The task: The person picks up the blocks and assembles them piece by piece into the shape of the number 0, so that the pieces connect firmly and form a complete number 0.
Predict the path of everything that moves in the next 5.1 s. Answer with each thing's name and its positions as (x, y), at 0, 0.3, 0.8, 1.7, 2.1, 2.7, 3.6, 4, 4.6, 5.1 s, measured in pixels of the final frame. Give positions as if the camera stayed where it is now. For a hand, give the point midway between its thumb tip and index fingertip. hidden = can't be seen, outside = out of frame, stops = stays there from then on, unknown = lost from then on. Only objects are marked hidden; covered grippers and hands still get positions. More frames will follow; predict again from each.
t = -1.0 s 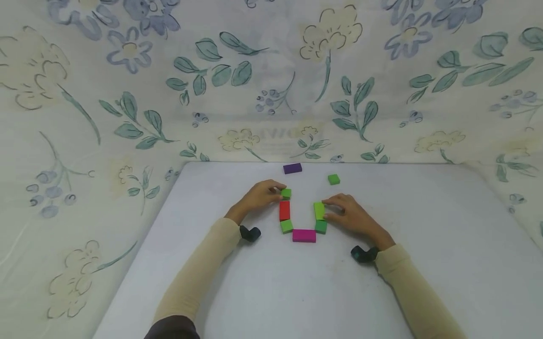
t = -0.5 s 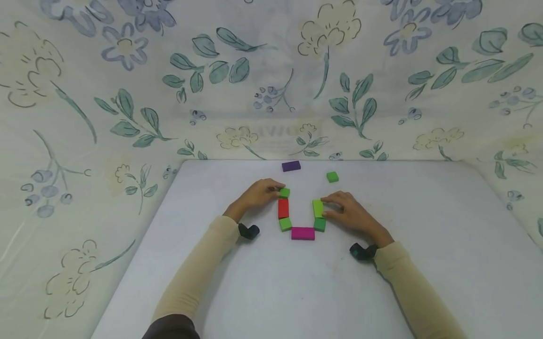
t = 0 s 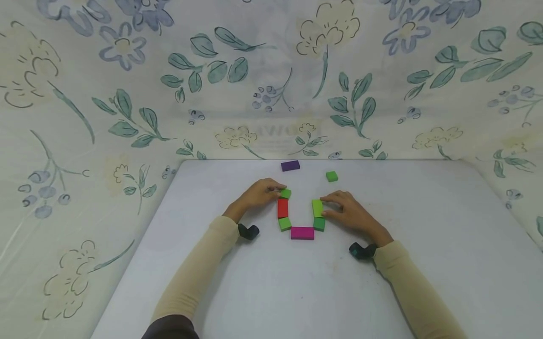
small green block: (332, 176) (332, 176) (332, 176) (332, 176) (332, 176) (332, 176) (331, 178) (332, 177) (322, 186) (313, 191)
left hand: (269, 191) (269, 191) (269, 191) (269, 207) stops
right hand: (307, 207) (307, 206) (307, 206) (307, 204) (307, 203) (323, 186) (319, 176) (320, 177) (311, 186) (302, 191)

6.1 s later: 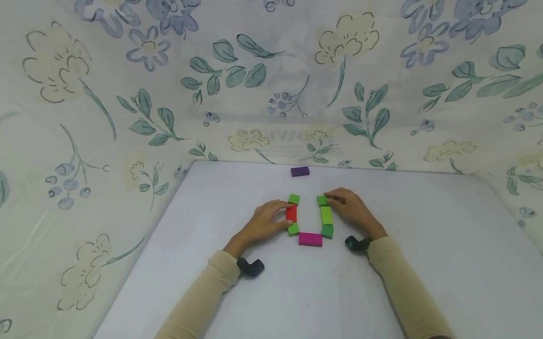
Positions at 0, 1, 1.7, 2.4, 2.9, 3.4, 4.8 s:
purple rectangular block: (300, 171) (300, 171) (300, 171) (300, 171) (300, 171) (299, 173) (306, 191)
right hand: (311, 197) (312, 197) (313, 193) (300, 172) (292, 171) (283, 174) (292, 193)

